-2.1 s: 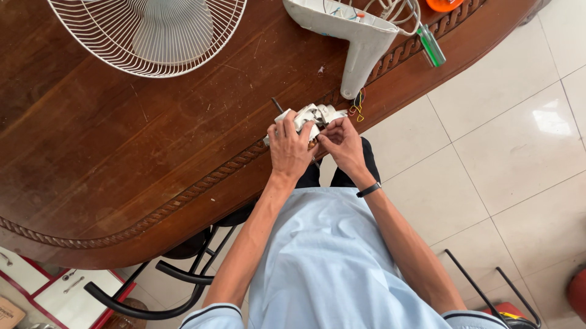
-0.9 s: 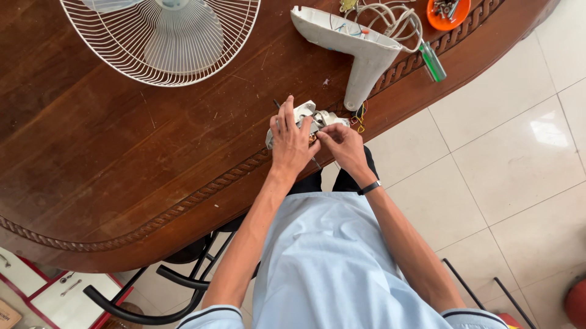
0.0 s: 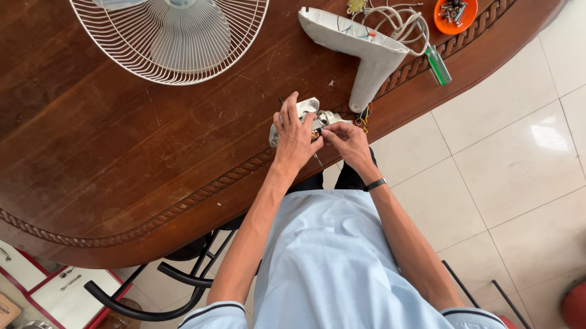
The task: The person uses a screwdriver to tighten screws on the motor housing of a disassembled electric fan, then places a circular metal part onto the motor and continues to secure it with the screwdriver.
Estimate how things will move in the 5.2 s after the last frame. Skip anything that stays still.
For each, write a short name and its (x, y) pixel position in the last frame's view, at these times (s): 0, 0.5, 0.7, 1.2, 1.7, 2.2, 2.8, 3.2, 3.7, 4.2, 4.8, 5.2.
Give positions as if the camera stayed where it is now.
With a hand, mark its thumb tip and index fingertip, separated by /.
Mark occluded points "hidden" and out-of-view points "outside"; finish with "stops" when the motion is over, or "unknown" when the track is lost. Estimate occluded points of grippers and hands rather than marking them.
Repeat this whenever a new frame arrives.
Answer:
green-handled screwdriver: (433, 57) (433, 57) (433, 57) (433, 57) (432, 65) (401, 154) (349, 182) stops
right hand: (326, 133)/(326, 132) (325, 131)/(325, 129) (328, 135)/(327, 130) (436, 80)/(450, 70) (428, 88)/(442, 79) (405, 166)/(411, 164) (352, 190)/(358, 174) (354, 191)/(359, 177) (352, 195)/(357, 178) (351, 194)/(356, 178) (350, 192)/(356, 178) (353, 194)/(364, 192)

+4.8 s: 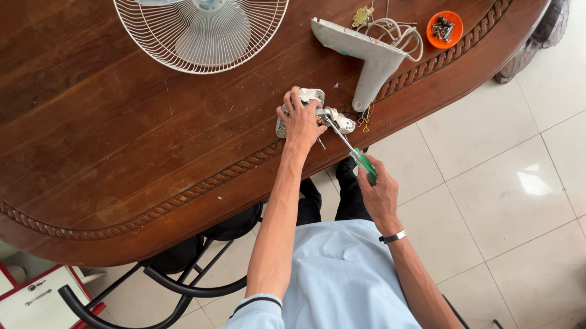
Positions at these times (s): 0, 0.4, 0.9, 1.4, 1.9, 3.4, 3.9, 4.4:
right hand: (359, 168)/(365, 155) (361, 170)/(372, 171) (359, 176)/(369, 175) (361, 172)/(366, 176) (370, 164)/(364, 176) (361, 173)/(363, 177) (362, 172)/(363, 177) (361, 174)/(370, 176)

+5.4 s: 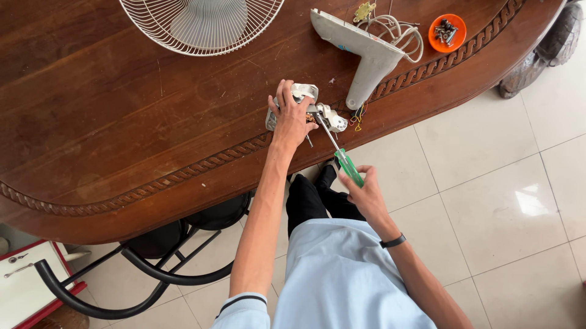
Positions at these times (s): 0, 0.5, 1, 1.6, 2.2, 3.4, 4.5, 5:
green-handled screwdriver: (342, 157) (343, 158) (345, 155) (348, 153) (348, 152) (349, 151) (349, 143) (346, 140)
right hand: (348, 172)/(354, 174) (347, 171)/(356, 172) (347, 169)/(361, 171) (351, 166)/(361, 169) (358, 160)/(358, 172) (353, 163)/(364, 161) (356, 153)/(365, 158) (354, 150)/(365, 158)

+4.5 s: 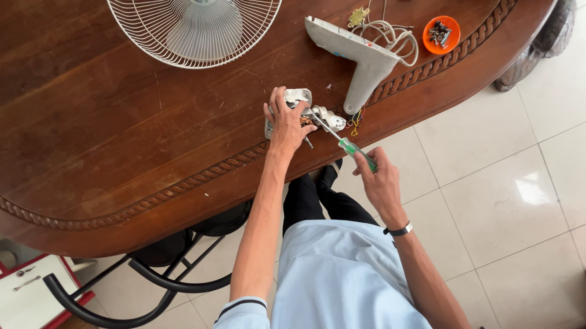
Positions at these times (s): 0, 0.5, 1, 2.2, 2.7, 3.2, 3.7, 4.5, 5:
green-handled screwdriver: (348, 146) (345, 144) (347, 141) (346, 135) (346, 135) (344, 133) (343, 135) (343, 140) (338, 145)
right hand: (356, 155)/(365, 160) (353, 153)/(365, 160) (354, 152)/(366, 157) (353, 145)/(371, 145) (354, 145)/(369, 150) (350, 138)/(370, 138) (347, 145)/(367, 139) (350, 145)/(367, 156) (341, 152)/(353, 160)

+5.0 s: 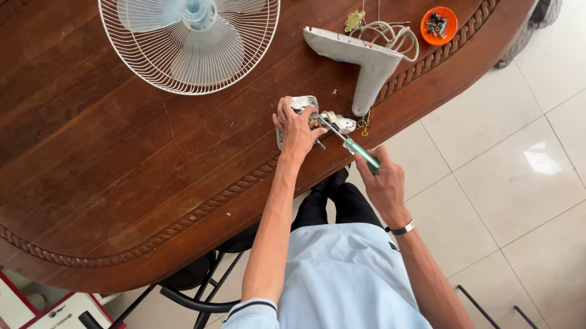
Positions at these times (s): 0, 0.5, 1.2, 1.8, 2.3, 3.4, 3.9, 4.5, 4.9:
fan motor with white bracket: (304, 122) (305, 122) (304, 121) (303, 120) (305, 119) (303, 122) (303, 122) (303, 122) (293, 133)
green-handled screwdriver: (353, 147) (352, 149) (354, 144) (352, 144) (351, 146) (401, 104) (398, 96) (395, 110) (395, 94)
left hand: (326, 132)/(315, 113) (326, 131)/(314, 113) (325, 131)/(314, 112) (325, 131)/(313, 112) (325, 128)/(314, 110) (406, 108)/(403, 97) (419, 89)/(410, 81) (319, 133)/(312, 124) (298, 142)/(265, 129)
right hand: (357, 154)/(369, 160) (353, 162)/(365, 154) (358, 152)/(368, 150) (354, 148)/(365, 151) (357, 150)/(361, 159) (402, 108)/(410, 110) (397, 99)/(411, 93) (391, 96)/(398, 91) (312, 160)/(321, 162)

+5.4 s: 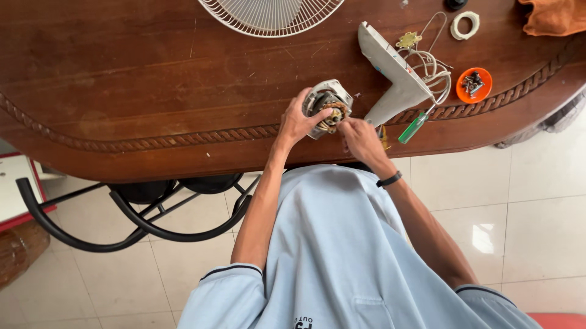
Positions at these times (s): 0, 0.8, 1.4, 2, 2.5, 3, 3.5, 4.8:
fan motor with white bracket: (329, 110) (337, 106) (336, 109) (339, 109) stops
left hand: (330, 113)/(312, 89) (327, 103)/(319, 95) (326, 107)/(315, 98) (329, 107)/(318, 97) (339, 113)/(322, 96) (339, 110)/(322, 97) (341, 108)/(323, 99) (338, 112)/(326, 100)
right hand: (343, 122)/(343, 137) (355, 95)/(348, 117) (351, 104)/(349, 118) (353, 107)/(352, 105) (355, 111)/(354, 107) (352, 114)/(352, 108) (354, 114)/(353, 110) (355, 110)/(355, 108)

